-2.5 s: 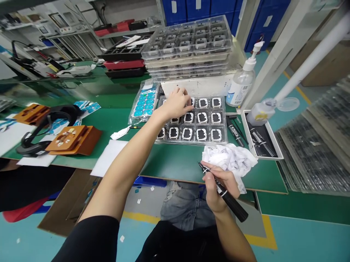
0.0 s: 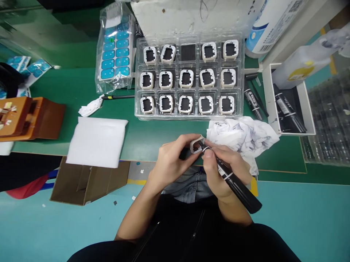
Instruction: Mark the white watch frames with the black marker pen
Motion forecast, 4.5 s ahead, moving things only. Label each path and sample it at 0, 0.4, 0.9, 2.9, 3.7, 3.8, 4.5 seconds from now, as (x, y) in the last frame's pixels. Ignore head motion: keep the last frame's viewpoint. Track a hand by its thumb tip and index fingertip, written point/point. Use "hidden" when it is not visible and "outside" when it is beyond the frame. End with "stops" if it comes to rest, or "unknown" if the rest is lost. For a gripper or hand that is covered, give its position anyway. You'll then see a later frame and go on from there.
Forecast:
black marker pen: (230, 178) (232, 178) (238, 179) (208, 169) (241, 182) (238, 179) (236, 176)
white watch frame: (197, 145) (197, 145) (196, 145) hidden (189, 52) stops
white watch frame: (209, 51) (209, 51) (209, 51) (209, 51) (195, 142) (196, 143) (198, 145)
left hand: (200, 151)/(200, 138) (201, 151)/(200, 138) (205, 155)/(198, 136) (230, 71)/(203, 67) (208, 151)/(199, 133) (205, 150)/(201, 134) (202, 149)/(201, 136)
right hand: (204, 150)/(207, 151) (206, 150)/(207, 152) (207, 156)/(213, 156) (185, 149)/(201, 155) (213, 157)/(220, 157) (211, 155)/(218, 155) (208, 150)/(211, 152)

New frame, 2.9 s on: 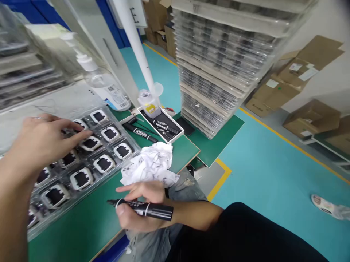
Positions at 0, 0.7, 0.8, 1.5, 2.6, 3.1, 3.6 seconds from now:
black marker pen: (142, 209) (149, 203) (147, 202) (139, 204) (138, 204) (142, 202) (152, 199)
white watch frame: (80, 126) (105, 203) (109, 201) (113, 201) (112, 203) (105, 205) (67, 195)
left hand: (101, 128)/(81, 135) (124, 198)/(102, 192) (124, 198)/(106, 191) (123, 199)/(110, 192) (125, 198)/(111, 192) (130, 200)/(108, 193) (92, 186)/(73, 178)
right hand: (101, 219)/(123, 206) (122, 203)/(126, 198) (121, 203)/(125, 198) (113, 202)/(111, 204) (111, 202)/(111, 206) (117, 205)/(119, 201) (127, 198)/(129, 195)

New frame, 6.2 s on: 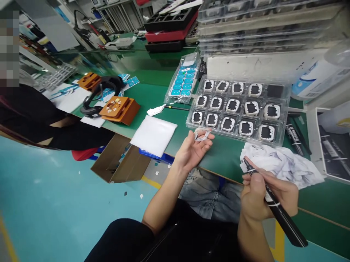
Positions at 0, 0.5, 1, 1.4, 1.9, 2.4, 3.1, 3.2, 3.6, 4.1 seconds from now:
black marker pen: (273, 204) (268, 200) (263, 196) (263, 198) (261, 195) (259, 196) (261, 197) (271, 199) (274, 200) (277, 202)
white watch frame: (202, 135) (228, 155) (230, 161) (229, 160) (229, 160) (229, 160) (231, 160) (233, 160) stops
left hand: (193, 126)/(208, 130) (242, 173)/(231, 147) (236, 171)/(235, 153) (232, 168)/(231, 153) (226, 167)/(230, 154) (225, 166)/(230, 154) (227, 167)/(231, 154) (231, 169)/(233, 154) (237, 174)/(231, 153) (240, 174)/(231, 154)

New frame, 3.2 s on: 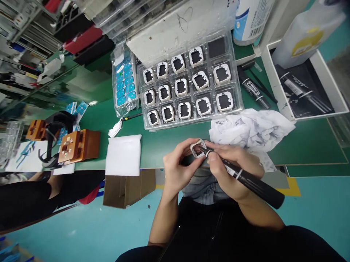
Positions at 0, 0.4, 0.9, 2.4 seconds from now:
white watch frame: (199, 148) (198, 150) (198, 147) (223, 27)
left hand: (205, 155)/(199, 141) (212, 158)/(198, 140) (214, 158)/(198, 140) (192, 84)/(186, 88)
right hand: (207, 153)/(209, 157) (209, 155)/(211, 155) (210, 159)/(212, 156) (222, 156)/(226, 156)

